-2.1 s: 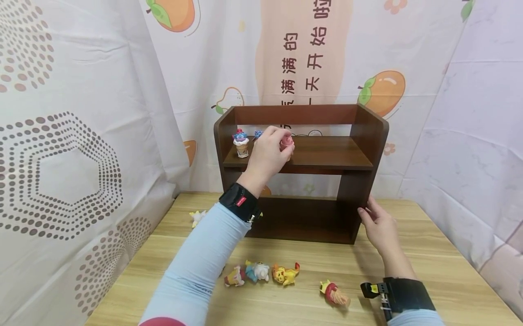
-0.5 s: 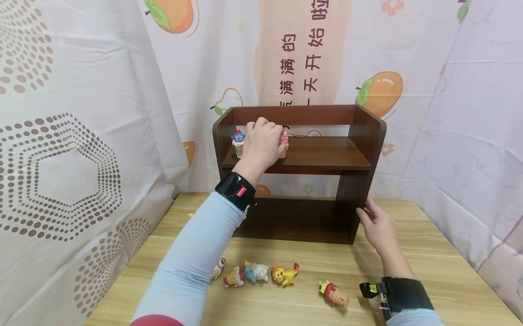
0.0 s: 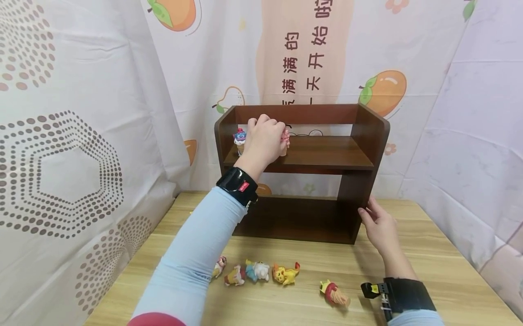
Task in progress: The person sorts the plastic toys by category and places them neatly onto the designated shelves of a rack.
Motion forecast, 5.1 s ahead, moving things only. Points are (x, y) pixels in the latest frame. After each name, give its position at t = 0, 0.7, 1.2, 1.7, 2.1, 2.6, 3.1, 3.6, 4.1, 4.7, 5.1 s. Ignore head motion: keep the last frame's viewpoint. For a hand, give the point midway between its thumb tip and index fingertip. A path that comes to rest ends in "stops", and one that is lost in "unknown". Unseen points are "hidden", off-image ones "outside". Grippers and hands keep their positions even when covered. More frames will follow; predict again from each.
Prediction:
left hand: (289, 136) (287, 135) (287, 134) (287, 136) (287, 136) (288, 127) (282, 127) (271, 144) (263, 163) (251, 194) (243, 216)

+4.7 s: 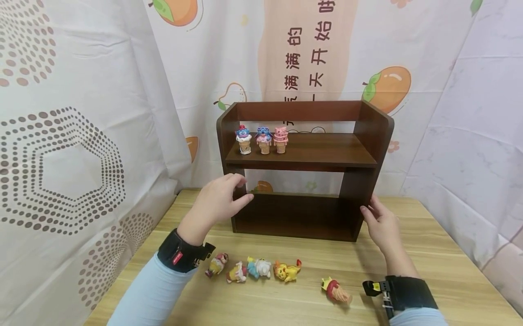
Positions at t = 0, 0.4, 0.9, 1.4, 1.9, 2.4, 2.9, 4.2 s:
left hand: (252, 192) (245, 214) (236, 234) (231, 244) (227, 256) (224, 264) stops

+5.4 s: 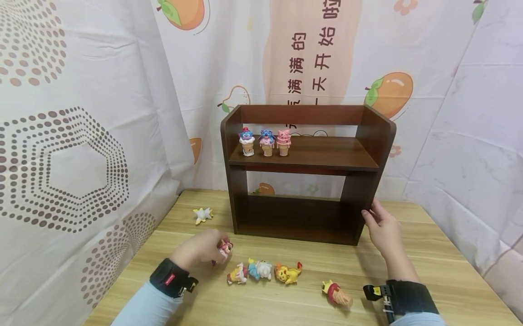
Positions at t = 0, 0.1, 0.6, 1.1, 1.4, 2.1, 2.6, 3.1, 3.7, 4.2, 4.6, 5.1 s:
pink bear cupcake figurine: (224, 249) (225, 246) (230, 235) (237, 222) (238, 215) (248, 199) (257, 188) (267, 175) (281, 163) (290, 157) (299, 150) (301, 147)
left hand: (230, 256) (231, 252) (238, 238) (244, 223) (246, 217) (256, 200) (265, 189) (275, 176) (287, 165) (298, 157) (307, 151) (309, 146)

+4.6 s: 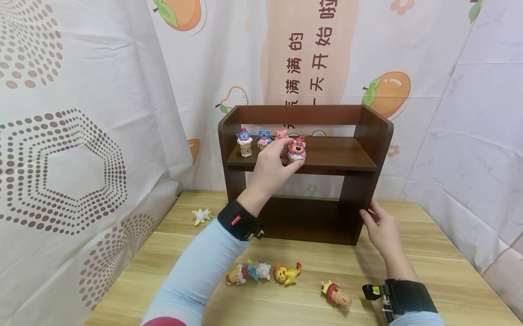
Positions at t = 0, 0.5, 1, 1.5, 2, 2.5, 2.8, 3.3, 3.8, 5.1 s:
pink bear cupcake figurine: (297, 150) (299, 147) (301, 145) stops
left hand: (304, 151) (307, 147) (308, 144) (307, 145) (308, 143) (305, 139) (305, 139) (305, 137) (302, 131) (273, 169)

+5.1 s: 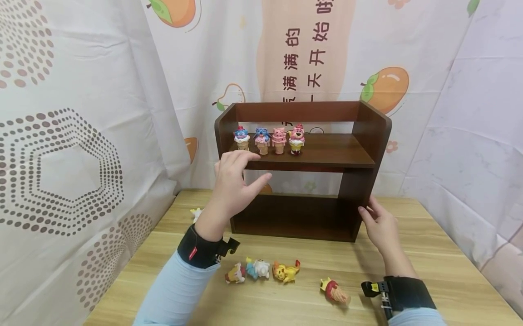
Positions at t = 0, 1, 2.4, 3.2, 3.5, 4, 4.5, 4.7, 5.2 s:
red-topped white ice cream figurine: (235, 273) (235, 273) (235, 273) (236, 264) (235, 261) stops
left hand: (270, 168) (251, 212) (244, 270) (242, 268) (242, 268) (239, 266) stops

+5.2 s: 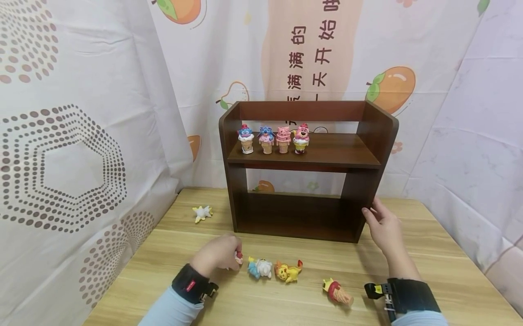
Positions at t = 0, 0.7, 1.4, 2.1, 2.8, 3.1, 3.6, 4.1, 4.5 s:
red-topped white ice cream figurine: (238, 258) (237, 251) (239, 233) (243, 221) (251, 215) (260, 212) (273, 204) (285, 193) (295, 180)
left hand: (240, 265) (242, 258) (245, 237) (250, 225) (258, 219) (267, 215) (282, 207) (293, 196) (302, 182)

